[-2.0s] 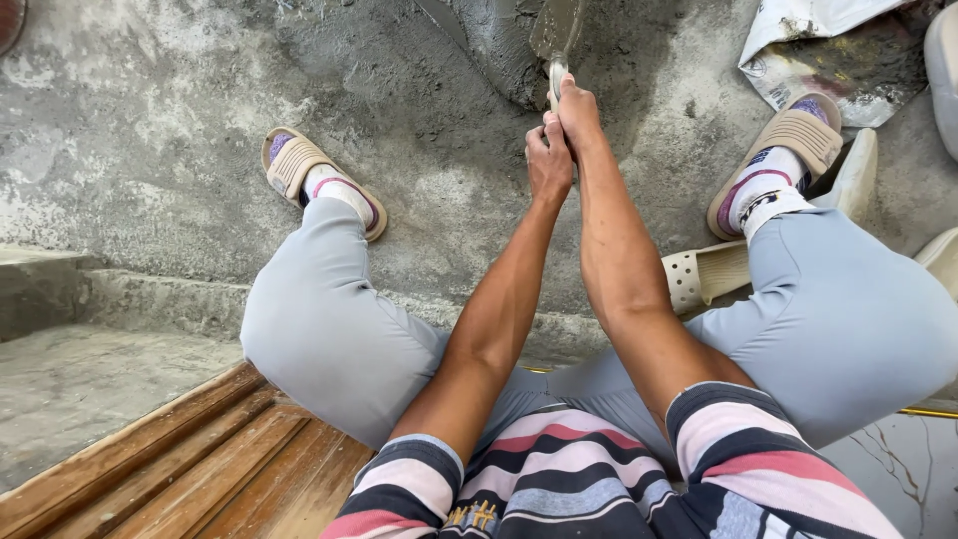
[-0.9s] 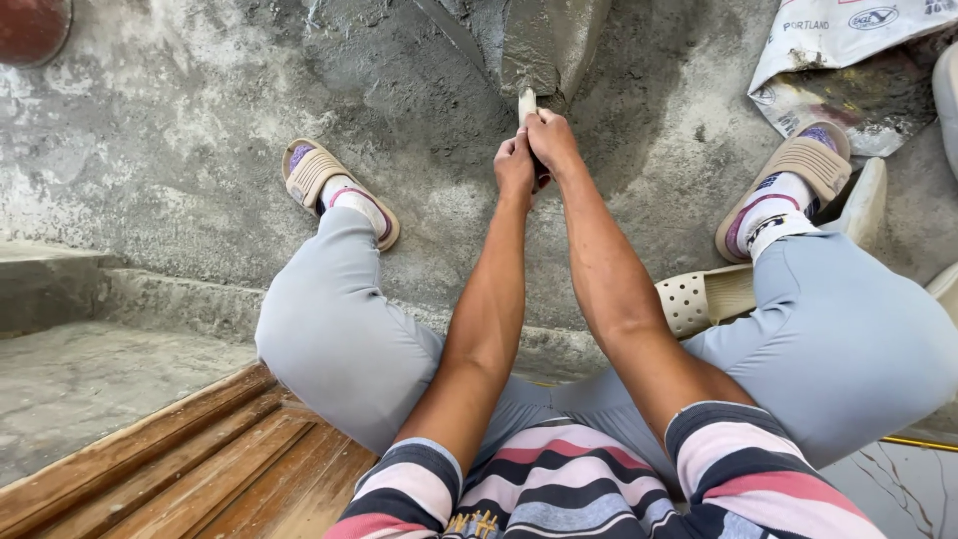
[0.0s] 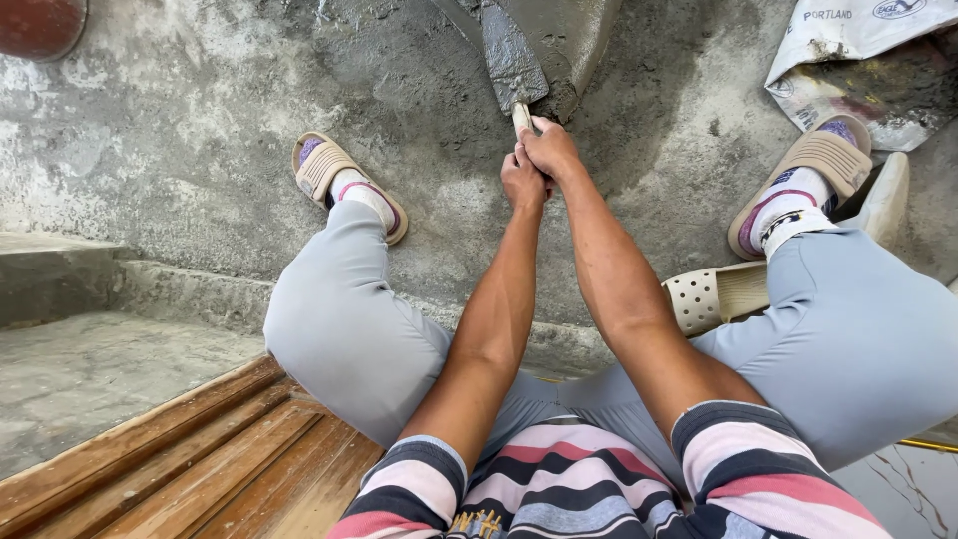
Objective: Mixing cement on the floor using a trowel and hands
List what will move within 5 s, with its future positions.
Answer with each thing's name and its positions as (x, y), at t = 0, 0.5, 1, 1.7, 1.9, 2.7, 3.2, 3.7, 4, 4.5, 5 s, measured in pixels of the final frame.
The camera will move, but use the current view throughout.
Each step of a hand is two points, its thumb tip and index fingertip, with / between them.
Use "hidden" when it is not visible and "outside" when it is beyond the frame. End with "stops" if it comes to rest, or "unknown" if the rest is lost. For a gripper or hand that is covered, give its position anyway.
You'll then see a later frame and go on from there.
steel trowel with pale cement-coated handle: (519, 102) (519, 110) (526, 111) (481, 112) (482, 112) (497, 98) (508, 89) (521, 83) (526, 81) (536, 74) (541, 69)
left hand: (524, 143)/(535, 155) (522, 151)/(539, 165) (531, 140)/(554, 147) (480, 127)/(503, 139) (481, 123)/(505, 138) (486, 134)/(509, 149) (502, 129)/(507, 124) (520, 123)/(515, 112) (527, 120)/(516, 106) (548, 130)/(521, 112) (549, 127)/(525, 114)
right hand: (515, 134)/(525, 124) (513, 145)/(527, 138) (528, 145)/(545, 147) (484, 138)/(492, 146) (478, 138)/(486, 146) (479, 126)/(480, 136) (495, 116)/(491, 126) (515, 107)/(507, 118) (527, 104)/(516, 114) (543, 100)/(528, 109) (555, 94)/(538, 101)

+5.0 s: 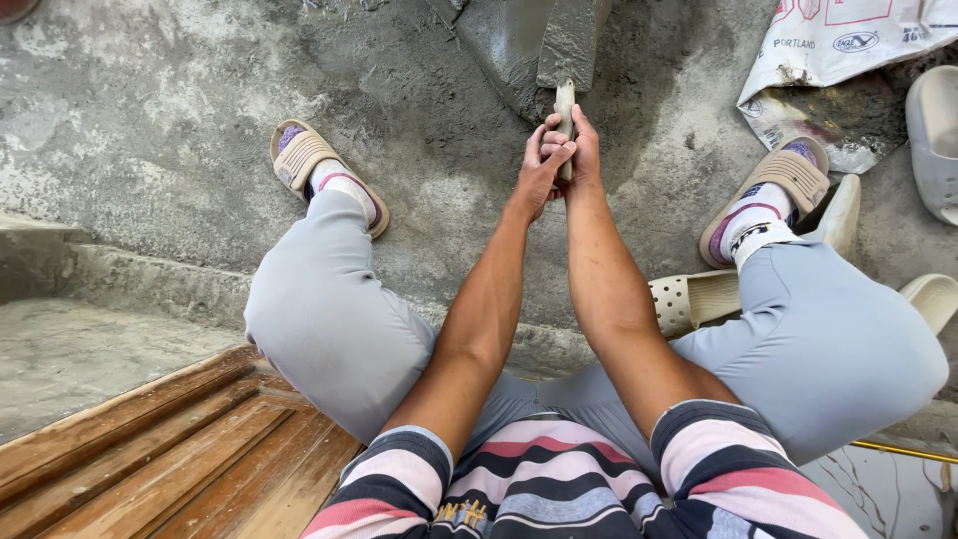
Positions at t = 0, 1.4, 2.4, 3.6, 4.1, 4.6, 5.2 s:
steel trowel with pale cement-coated handle: (566, 82) (578, 81) (591, 55) (834, 93) (733, 223) (689, 274) (681, 273)
white printed cement sack: (838, 78) (838, 78) (838, 78) (838, 78) (838, 78) outside outside
left hand: (572, 140)/(544, 125) (530, 81)/(505, 71) (479, 109)/(476, 126) outside (763, 233)/(681, 209) (705, 325)/(668, 322) (696, 327)/(663, 318)
right hand: (576, 108)/(558, 112) (589, 96)/(561, 103) (606, 60)/(579, 80) (840, 113)/(827, 129) (768, 269)/(742, 266) outside (741, 127)/(736, 114)

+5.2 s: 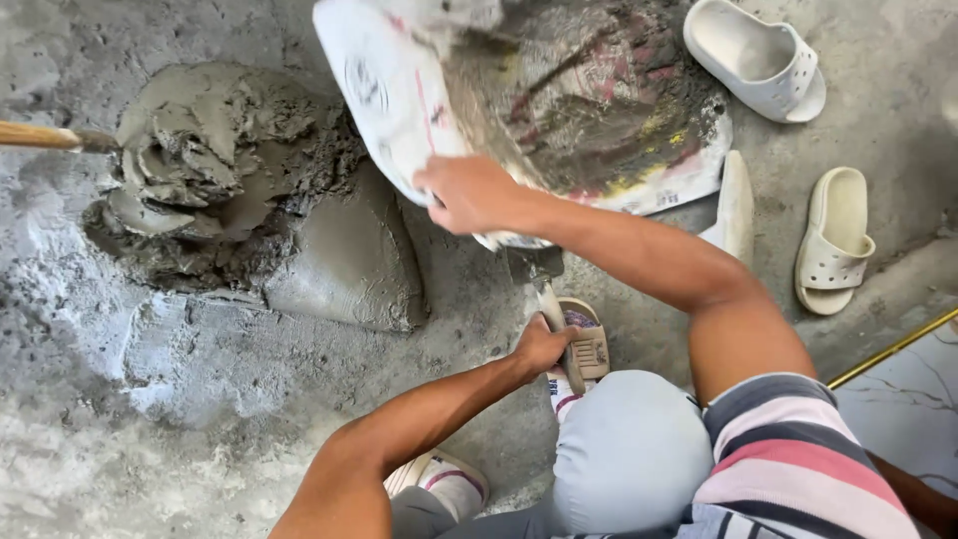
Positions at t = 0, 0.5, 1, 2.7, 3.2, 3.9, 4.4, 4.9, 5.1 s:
steel trowel with pale cement-coated handle: (543, 287) (453, 187) (348, 62) (481, 208) (499, 201) (510, 208) (496, 217) (493, 221) (490, 226)
white printed cement sack: (539, 112) (602, 86) (586, 146) (606, 145) (592, 162) (657, 127) (648, 143) stops
trowel with orange-brown wooden handle: (72, 139) (72, 139) (72, 139) hidden hidden (947, 40) (746, 133) hidden hidden
left hand: (585, 326)/(563, 331) (493, 227)/(484, 241) (394, 115)/(374, 123) (505, 271)/(487, 244) (516, 265)/(501, 247) (529, 282)/(515, 264) (514, 282)/(502, 265) (511, 286)/(498, 270) (507, 290)/(495, 273)
right hand: (438, 200)/(430, 190) (668, 154)/(664, 132) (603, 213)/(599, 200) unknown

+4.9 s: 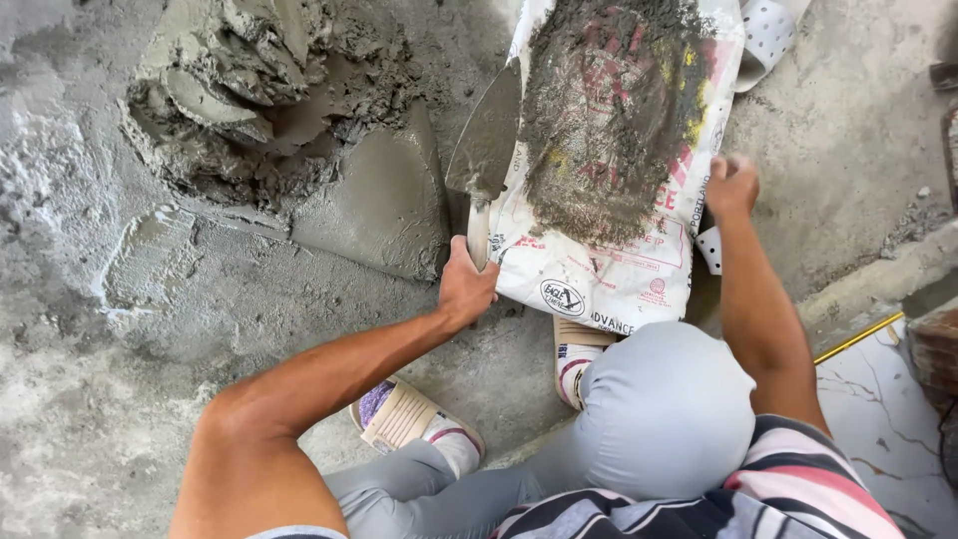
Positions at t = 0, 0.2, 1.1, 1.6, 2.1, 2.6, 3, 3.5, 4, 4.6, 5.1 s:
steel trowel with pale cement-coated handle: (479, 201) (476, 205) (482, 238) (432, 277) (402, 234) (450, 184) (599, 124) (484, 245) (380, 247) (384, 193) (553, 105)
left hand: (492, 264)/(479, 249) (488, 268)/(476, 253) (525, 346)/(512, 323) (442, 243)/(475, 259) (434, 213)/(442, 223) (510, 197)/(497, 204) (642, 208)/(610, 183) (506, 219)/(514, 232) (386, 228)/(407, 232) (410, 190)/(427, 199) (569, 169)/(554, 172)
right hand: (713, 162)/(728, 159) (707, 138)/(726, 138) (497, 261)/(505, 260) (455, 270)/(467, 262) (416, 242)/(440, 227) (472, 201)/(499, 183) (624, 133)/(604, 161) (537, 243)/(538, 230) (400, 250)/(417, 241) (403, 206)/(424, 198) (587, 120)/(564, 145)

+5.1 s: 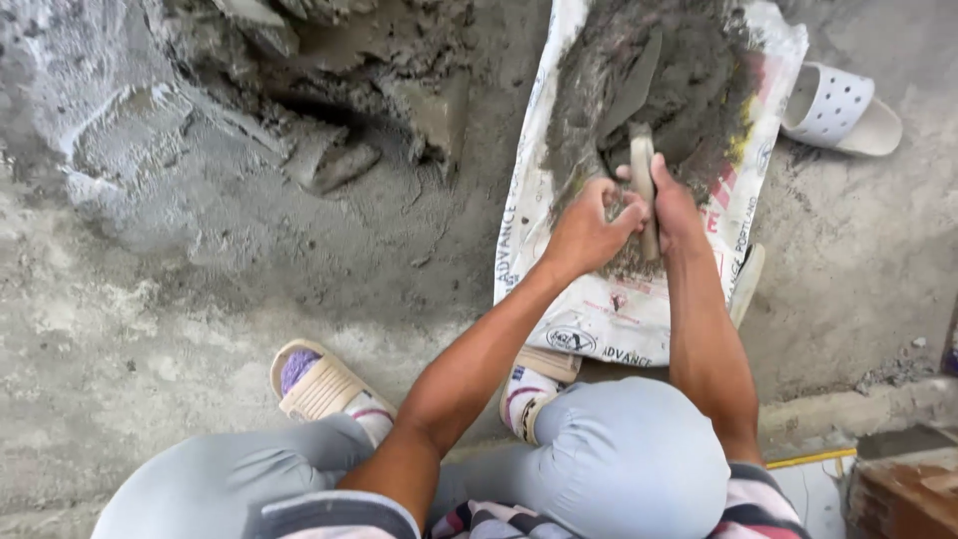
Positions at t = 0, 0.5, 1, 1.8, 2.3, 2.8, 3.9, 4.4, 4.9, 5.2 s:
steel trowel with pale cement-coated handle: (639, 130) (500, 219) (456, 124) (553, 92) (649, 141) (374, 256) (560, 79) (635, 140) (446, 98) (330, 3)
left hand: (646, 212)/(615, 202) (540, 181)/(554, 205) (480, 102)/(507, 111) (618, 129)/(576, 131) (653, 184)/(614, 183) (391, 219)/(410, 227) (604, 135)/(569, 131) (656, 168)/(619, 164) (503, 96)/(502, 115) outside/(403, 8)
right hand: (661, 158)/(622, 171) (547, 217)/(553, 216) (497, 114)/(505, 105) (581, 140)/(575, 122) (670, 168)/(634, 200) (421, 246)/(415, 246) (582, 165)/(579, 135) (646, 191)/(620, 194) (497, 165)/(515, 128) (422, 45)/outside

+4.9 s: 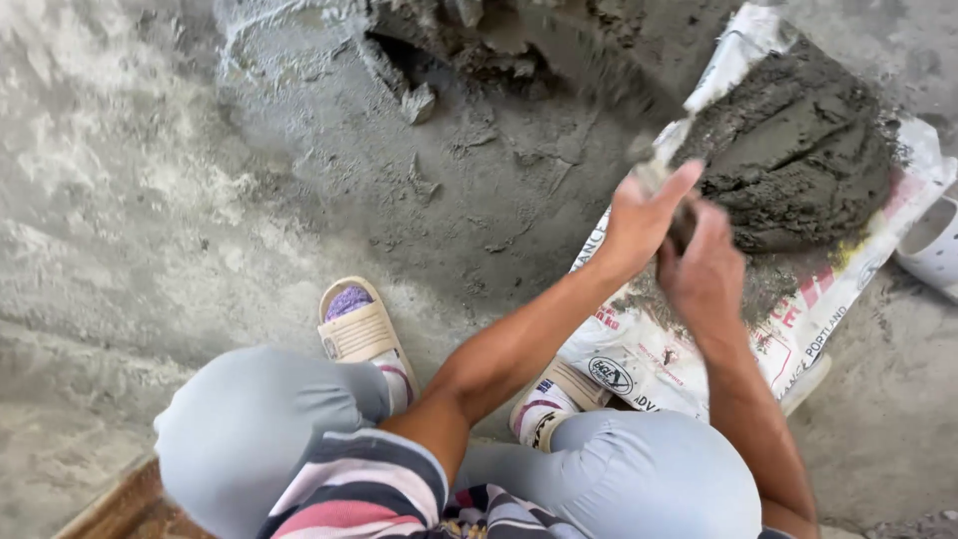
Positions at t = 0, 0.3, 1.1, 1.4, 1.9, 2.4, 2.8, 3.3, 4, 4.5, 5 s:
steel trowel with pale cement-coated handle: (641, 154) (599, 46) (486, 142) (461, 173) (545, 159) (784, 182) (761, 180) outside (645, 103) (569, 145) (620, 178)
left hand: (702, 174)/(685, 187) (638, 31)/(657, 70) (514, 155)/(510, 165) (488, 193)/(472, 192) (575, 196)/(550, 182) (776, 272)/(752, 229) (792, 247)/(756, 229) outside/(838, 38) (677, 115)/(649, 137) (596, 160)/(581, 173) (650, 220)/(630, 214)
right hand: (661, 230)/(691, 203) (660, 107)/(686, 69) (507, 188)/(517, 180) (483, 216)/(483, 215) (599, 224)/(592, 223) (734, 265)/(721, 258) (733, 250)/(718, 240) (838, 45)/(889, 21) (660, 156)/(674, 147) (602, 193)/(604, 194) (636, 238)/(617, 234)

